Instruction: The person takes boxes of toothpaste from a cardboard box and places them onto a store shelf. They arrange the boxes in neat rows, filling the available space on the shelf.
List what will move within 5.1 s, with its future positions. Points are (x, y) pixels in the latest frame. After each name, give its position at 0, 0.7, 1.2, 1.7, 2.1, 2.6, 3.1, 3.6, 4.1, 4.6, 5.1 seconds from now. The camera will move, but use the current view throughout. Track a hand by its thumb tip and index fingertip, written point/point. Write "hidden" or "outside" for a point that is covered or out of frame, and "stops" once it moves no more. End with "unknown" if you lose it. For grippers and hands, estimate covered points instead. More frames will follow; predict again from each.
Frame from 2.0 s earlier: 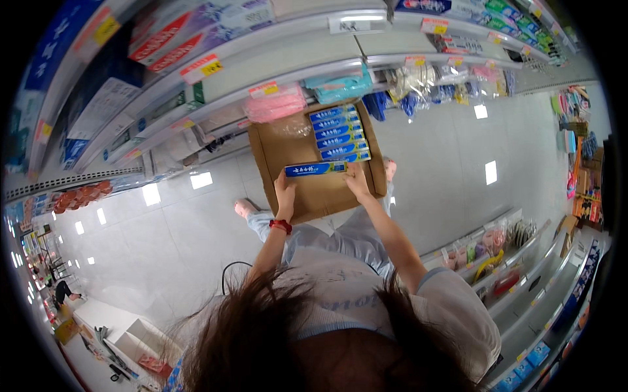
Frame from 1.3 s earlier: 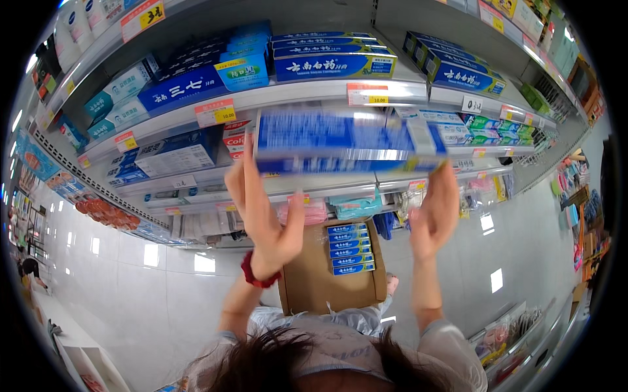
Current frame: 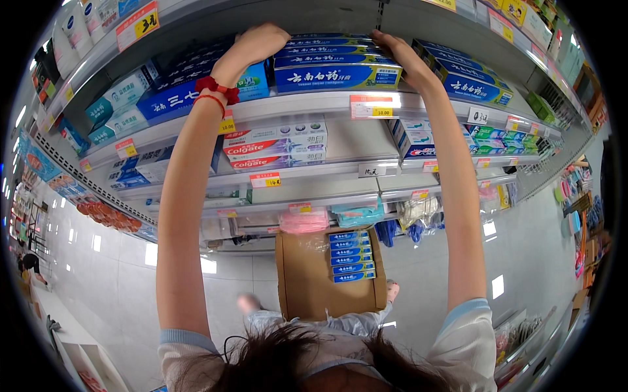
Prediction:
blue Yunnan Baiyao toothpaste box: (353, 276) (353, 276) (353, 276) (353, 276) (353, 276) (353, 276) (353, 276) (353, 276) (353, 278) (347, 284) (341, 268)
left hand: (284, 36)/(286, 37) (289, 42)/(290, 37) (282, 36)/(281, 32) (310, 72)/(294, 58) (275, 45)/(273, 41) (271, 47)/(275, 42) (255, 216)/(274, 183) unknown
right hand: (379, 33)/(374, 39) (383, 28)/(381, 33) (373, 46)/(375, 40) (375, 46)/(375, 39) (374, 44)/(378, 39) (372, 41)/(378, 38) (381, 23)/(374, 18) (385, 221)/(394, 203) (363, 290)/(361, 277) (357, 288)/(359, 281) (363, 280)/(365, 261)

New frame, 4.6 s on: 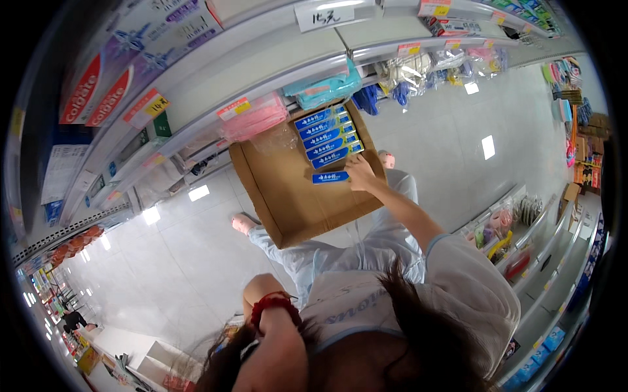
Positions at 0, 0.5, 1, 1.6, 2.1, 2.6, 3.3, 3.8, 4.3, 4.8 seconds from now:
blue Yunnan Baiyao toothpaste box: (337, 176) (315, 218) hidden hidden hidden hidden hidden hidden hidden hidden
left hand: outside (269, 274)/(242, 273) unknown
right hand: (350, 178)/(350, 168) (358, 226)/(353, 200) unknown

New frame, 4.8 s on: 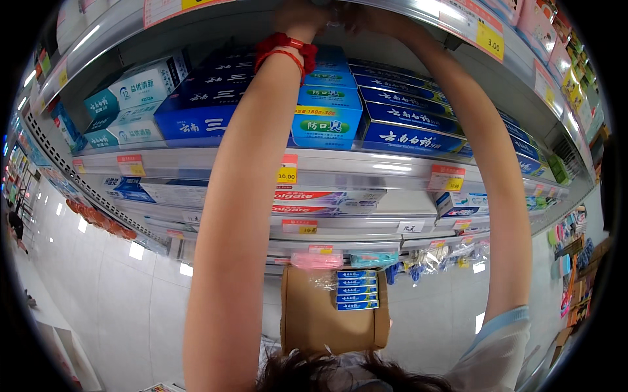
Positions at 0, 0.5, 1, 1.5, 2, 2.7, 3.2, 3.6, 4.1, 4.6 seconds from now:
blue Yunnan Baiyao toothpaste box: (357, 305) (357, 305) (357, 305) (357, 305) (354, 306) (339, 317) (360, 307) (442, 234) (406, 44) (378, 52)
left hand: (322, 9)/outside (326, 12)/(321, 7) (406, 166)/(428, 141) (330, 326)/(332, 321) (338, 314)/(331, 302) (322, 327)/(320, 318) (324, 316)/(326, 302) (371, 269)/(400, 250) (360, 39)/(366, 17) (355, 52)/(339, 41)
right hand: (348, 29)/(346, 20) (354, 35)/(350, 22) (455, 294)/(444, 268) (361, 317)/(366, 308) (364, 315)/(377, 303) (360, 317)/(361, 314) (395, 308)/(400, 294) (489, 279)/(514, 235) (448, 55)/(445, 50) (427, 60)/(421, 69)

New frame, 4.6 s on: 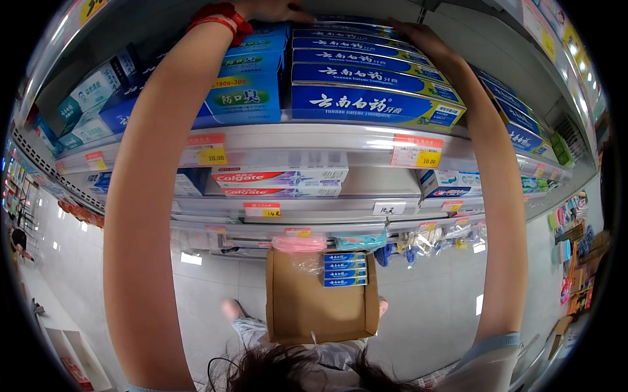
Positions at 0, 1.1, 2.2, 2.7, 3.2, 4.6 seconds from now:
blue Yunnan Baiyao toothpaste box: (345, 282) (345, 282) (345, 282) (345, 282) (342, 285) (389, 16)
left hand: (320, 20)/(306, 12) (306, 16)/(293, 8) (301, 290)/(308, 286) (317, 300)/(318, 288) (324, 290)/(320, 280) (322, 13)/outside
right hand: (403, 24)/(401, 36) (389, 24)/(391, 19) outside (365, 292)/(369, 294) (357, 290)/(364, 283) (474, 75)/(474, 40)

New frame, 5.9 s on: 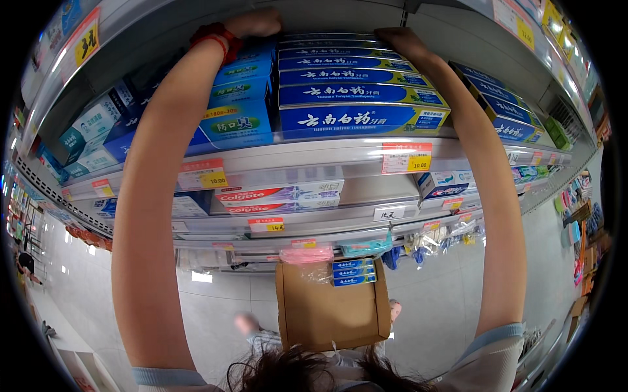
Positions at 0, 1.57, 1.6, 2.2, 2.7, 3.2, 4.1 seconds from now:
blue Yunnan Baiyao toothpaste box: (354, 280) (354, 280) (354, 280) (354, 280) (354, 280) (353, 289) (337, 313)
left hand: (279, 28)/(279, 28) (272, 13)/(261, 11) (273, 15)/(263, 13) (289, 316)/(293, 309) (333, 296)/(328, 279) (330, 297)/(328, 282) (314, 315)/(316, 302)
right hand: (380, 34)/(374, 33) (378, 34)/(376, 33) (378, 36)/(377, 33) (436, 303)/(425, 286) (366, 290)/(376, 278) (362, 288)/(367, 281) (373, 301)/(372, 293)

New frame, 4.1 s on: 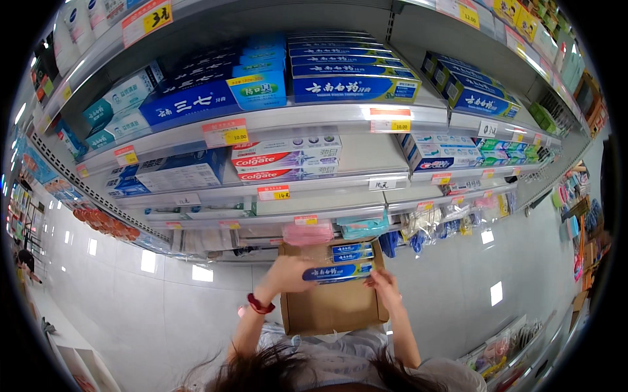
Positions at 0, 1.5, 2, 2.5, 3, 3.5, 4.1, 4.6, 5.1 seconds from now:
blue Yunnan Baiyao toothpaste box: (339, 272) (337, 27) (324, 29) (313, 32) (328, 30) hidden hidden hidden hidden
blue Yunnan Baiyao toothpaste box: (353, 256) (353, 256) (353, 256) (353, 256) (353, 256) (353, 256) (353, 256) (349, 256) (349, 290)
left hand: (317, 282)/(318, 269) (306, 26)/(298, 26) (299, 19)/(293, 25) (293, 14)/(284, 24) (307, 31)/(298, 30) (342, 69)/(342, 62) (336, 291)/(335, 282) (334, 271)/(327, 256) (332, 298)/(330, 288)
right hand: (373, 273)/(371, 267) (353, 26)/(356, 34) (355, 27)/(357, 34) (357, 26)/(357, 36) (357, 30)/(354, 30) (402, 72)/(384, 62) (378, 265)/(374, 262) (357, 265)/(368, 253) (360, 290)/(367, 282)

